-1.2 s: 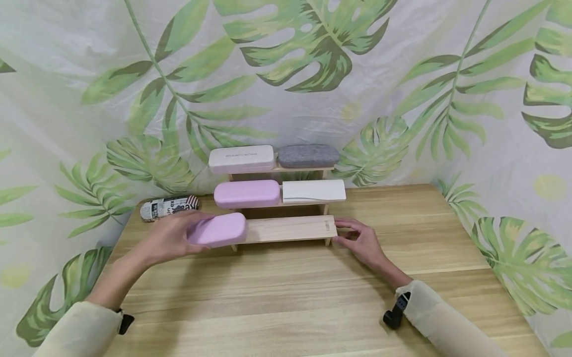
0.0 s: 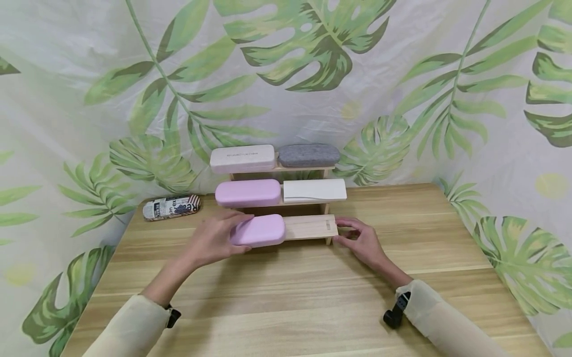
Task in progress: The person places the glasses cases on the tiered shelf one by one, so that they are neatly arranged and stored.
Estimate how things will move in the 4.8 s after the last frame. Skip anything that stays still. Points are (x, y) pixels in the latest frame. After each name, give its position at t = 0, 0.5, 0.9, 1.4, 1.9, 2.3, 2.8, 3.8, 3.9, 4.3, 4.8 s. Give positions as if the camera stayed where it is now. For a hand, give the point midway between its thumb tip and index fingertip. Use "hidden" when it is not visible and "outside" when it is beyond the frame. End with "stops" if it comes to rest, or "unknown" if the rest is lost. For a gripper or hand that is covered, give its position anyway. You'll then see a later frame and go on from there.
pink glasses case: (254, 231) (270, 231) (279, 231) (285, 229) (291, 227) (295, 226) (299, 225) (304, 224) stops
left hand: (242, 232) (258, 232) (267, 231) (273, 229) (280, 227) (284, 225) (287, 224) (292, 223) stops

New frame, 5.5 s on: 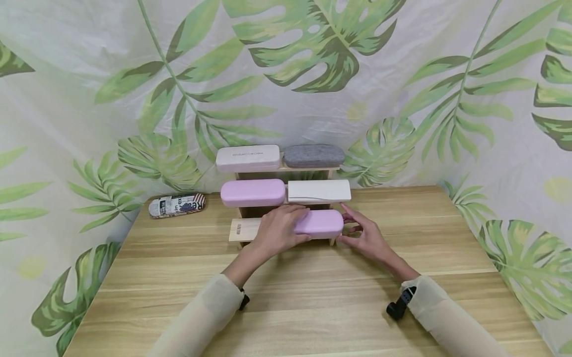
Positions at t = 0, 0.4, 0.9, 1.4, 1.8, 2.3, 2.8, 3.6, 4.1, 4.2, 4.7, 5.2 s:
left hand: (300, 223) (285, 223) (256, 225) (225, 223) (206, 220) (187, 216) (178, 209) (179, 205) (182, 203) (182, 203) (179, 206) (179, 208)

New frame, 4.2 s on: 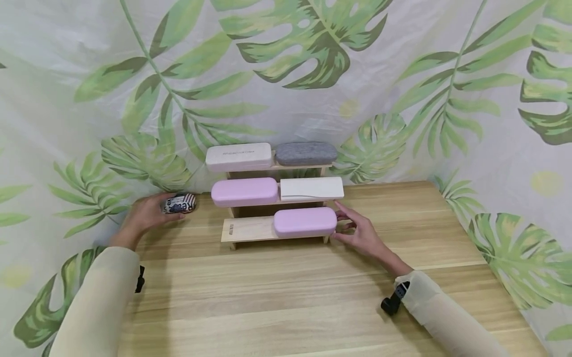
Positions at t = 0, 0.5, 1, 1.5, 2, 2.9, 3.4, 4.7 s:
flag-print glasses case: (168, 205) (169, 206) (169, 209) (168, 210) (167, 211) (173, 217) (185, 220) (215, 228)
left hand: (171, 205) (169, 207) (168, 209) (168, 210) (168, 211) (171, 217) (182, 220) (211, 226)

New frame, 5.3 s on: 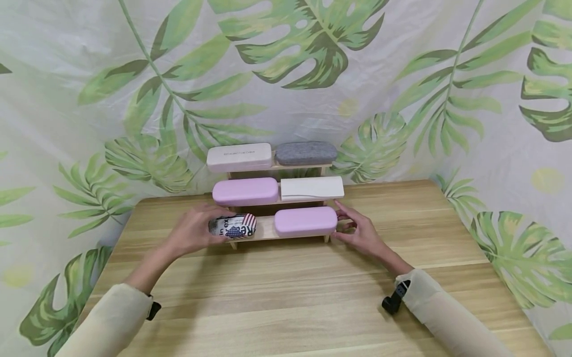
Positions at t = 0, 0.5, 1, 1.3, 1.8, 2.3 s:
flag-print glasses case: (227, 227) (236, 228) (242, 228) stops
left hand: (222, 225) (231, 228) (236, 229) stops

